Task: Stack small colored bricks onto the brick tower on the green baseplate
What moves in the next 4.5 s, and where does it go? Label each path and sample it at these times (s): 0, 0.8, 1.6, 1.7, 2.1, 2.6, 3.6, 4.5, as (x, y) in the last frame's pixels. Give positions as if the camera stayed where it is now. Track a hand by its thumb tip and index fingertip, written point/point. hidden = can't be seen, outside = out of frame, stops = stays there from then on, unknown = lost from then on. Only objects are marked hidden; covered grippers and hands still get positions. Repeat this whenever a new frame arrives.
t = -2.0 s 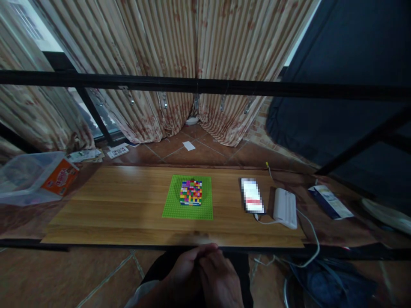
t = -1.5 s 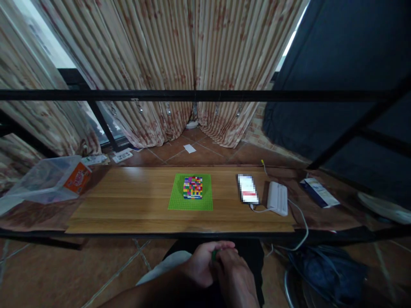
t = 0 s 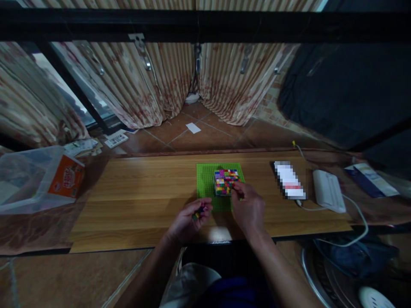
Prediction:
right hand: (235, 190)/(232, 184) (232, 189)/(234, 184) (234, 187)/(237, 183) (233, 187)/(236, 183) (234, 187)/(237, 183) (216, 214)/(210, 211) (234, 198)/(231, 198) (234, 188)/(234, 189)

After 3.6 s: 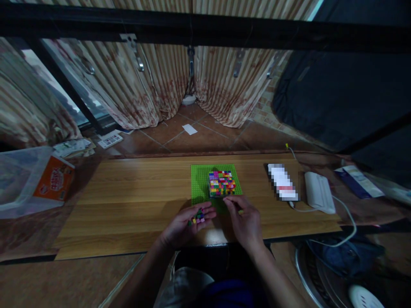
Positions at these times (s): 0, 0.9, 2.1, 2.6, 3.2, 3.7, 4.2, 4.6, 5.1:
right hand: (228, 201)/(224, 200) (228, 190)/(228, 191) (233, 192)/(230, 193) (207, 212)/(200, 210) (232, 200)/(231, 197) (233, 194)/(232, 192) (231, 191)/(229, 189) (230, 190)/(229, 189) (233, 190)/(233, 188)

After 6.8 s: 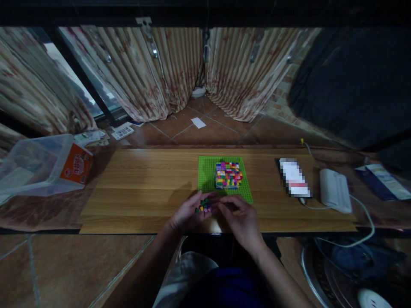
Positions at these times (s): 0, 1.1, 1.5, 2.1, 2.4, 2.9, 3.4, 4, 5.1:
right hand: (222, 204)/(219, 202) (236, 197)/(232, 197) (246, 184)/(244, 184) (241, 182)/(239, 181) (241, 183)/(240, 181) (241, 181)/(242, 179) (245, 180)/(246, 179) (241, 179)/(243, 178) (210, 204)/(203, 200)

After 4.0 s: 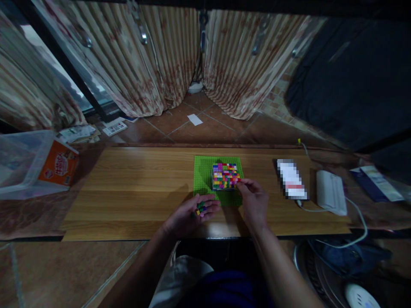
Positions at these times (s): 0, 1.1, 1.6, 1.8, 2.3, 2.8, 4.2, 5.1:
small dark green brick: hidden hidden (225, 196) (240, 188) (237, 180) (234, 183) hidden hidden
right hand: (239, 182)/(240, 181) (205, 209)/(198, 205) (227, 199)/(223, 197) (244, 187)/(240, 186) (240, 183)/(239, 181) (238, 183)/(238, 182) (243, 182)/(237, 186) (203, 217)/(202, 220)

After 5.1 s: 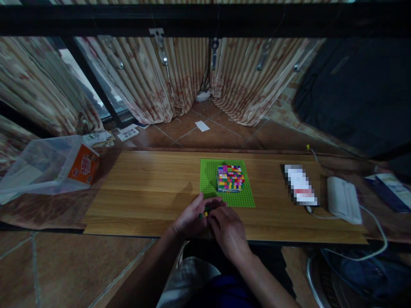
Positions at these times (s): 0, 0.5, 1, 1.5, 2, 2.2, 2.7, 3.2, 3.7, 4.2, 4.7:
left hand: (203, 193)/(221, 201) (204, 195)/(221, 199) (202, 193)/(218, 197) (198, 191)/(216, 190) (198, 190)/(216, 193) (198, 191)/(216, 193) (199, 191)/(219, 196) (199, 191)/(220, 197) (210, 200)/(218, 201) (216, 205)/(215, 210) unknown
right hand: (211, 218)/(209, 221) (226, 200)/(225, 197) (223, 189)/(219, 186) (223, 189)/(218, 187) (224, 190)/(218, 187) (226, 191)/(220, 185) (214, 213)/(210, 205) (215, 211)/(213, 211) (219, 208)/(218, 208) (220, 209)/(216, 206) (219, 208)/(215, 210)

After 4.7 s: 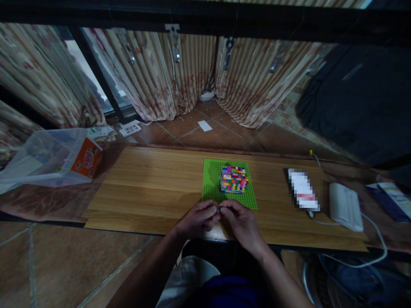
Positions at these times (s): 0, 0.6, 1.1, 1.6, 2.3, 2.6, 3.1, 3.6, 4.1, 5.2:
small green brick: (218, 209) (225, 187) (225, 187) (226, 192) (228, 200) (228, 200) (228, 203) (229, 203) (227, 205) (229, 186)
right hand: (223, 208)/(219, 210) (229, 188)/(225, 187) (229, 188)/(224, 188) (229, 191)/(223, 188) (231, 204)/(228, 201) (231, 204)/(228, 199) (232, 207)/(227, 202) (232, 207)/(228, 203) (232, 208)/(227, 205) (233, 190)/(229, 188)

